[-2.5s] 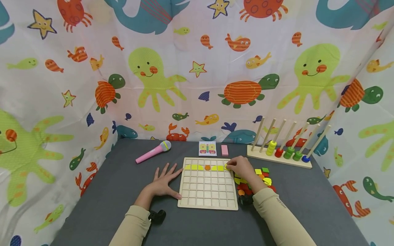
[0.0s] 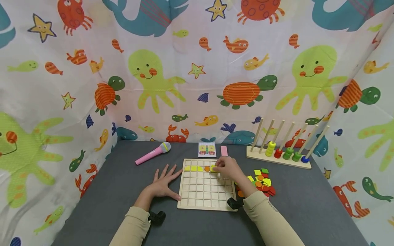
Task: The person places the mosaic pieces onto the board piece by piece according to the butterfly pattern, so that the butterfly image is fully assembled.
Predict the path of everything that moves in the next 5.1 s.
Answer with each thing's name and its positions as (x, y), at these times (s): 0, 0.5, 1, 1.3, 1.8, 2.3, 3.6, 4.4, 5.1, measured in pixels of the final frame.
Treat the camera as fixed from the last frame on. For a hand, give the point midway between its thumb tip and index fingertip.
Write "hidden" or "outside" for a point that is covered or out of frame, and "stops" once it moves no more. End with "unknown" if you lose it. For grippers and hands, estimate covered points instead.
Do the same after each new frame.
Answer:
yellow square tile: (213, 169) (194, 169) (187, 173) stops
right hand: (216, 167) (199, 169) (189, 170) (188, 172) (191, 170) (202, 166) (233, 180) (240, 191) (241, 190)

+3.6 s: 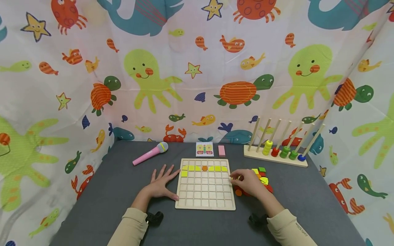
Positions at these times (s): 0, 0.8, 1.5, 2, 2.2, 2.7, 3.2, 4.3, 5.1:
orange round tile: (238, 193) (238, 191) (239, 190) (239, 190) (240, 191) (225, 175) (198, 171) (191, 174) (191, 174)
right hand: (231, 179) (238, 190) (239, 189) (239, 191) (240, 192) (225, 177) (200, 169) (200, 168) (241, 170)

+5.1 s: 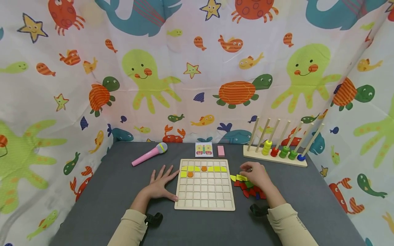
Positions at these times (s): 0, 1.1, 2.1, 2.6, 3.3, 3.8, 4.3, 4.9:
yellow square tile: (244, 178) (228, 162) (197, 173) stops
right hand: (241, 170) (230, 163) (199, 171) (198, 173) (212, 169) (230, 164) (249, 163) (260, 167)

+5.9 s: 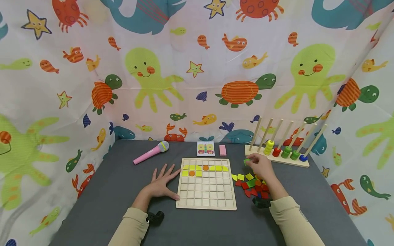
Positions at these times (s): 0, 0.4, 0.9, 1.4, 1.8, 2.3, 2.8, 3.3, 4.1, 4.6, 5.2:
green square tile: (247, 161) (223, 162) (207, 173) stops
yellow square tile: (241, 177) (241, 177) (241, 177) (241, 177) (241, 177) (241, 177) (241, 177) (237, 171) (213, 172) stops
right hand: (247, 159) (225, 161) (207, 170) (206, 171) (218, 167) (236, 170) (243, 177) (240, 171) (215, 168) (213, 172) (225, 169)

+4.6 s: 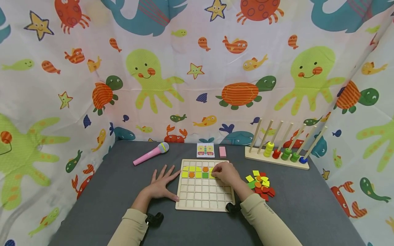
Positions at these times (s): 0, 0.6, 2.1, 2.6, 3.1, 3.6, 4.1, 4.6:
orange round tile: (259, 179) (259, 179) (259, 179) (241, 175) (222, 173) (219, 175) stops
right hand: (213, 173) (225, 171) (257, 183) (241, 173) (223, 170) (219, 173) (221, 173) (237, 165)

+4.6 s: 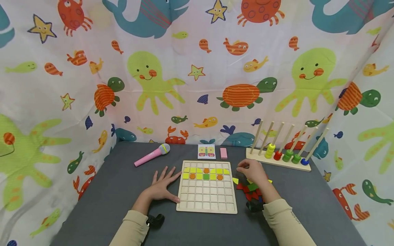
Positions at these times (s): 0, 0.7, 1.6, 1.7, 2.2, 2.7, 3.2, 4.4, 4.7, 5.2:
yellow square tile: (257, 174) (257, 173) (236, 168) (233, 169) (228, 177) stops
yellow quarter-circle tile: (236, 180) (236, 180) (236, 180) (236, 180) (236, 180) (236, 180) hidden (218, 174) (205, 176) (189, 182)
right hand: (238, 167) (257, 172) (238, 169) (234, 170) (228, 174) (228, 175) (227, 176) (219, 171) (207, 174) (191, 179)

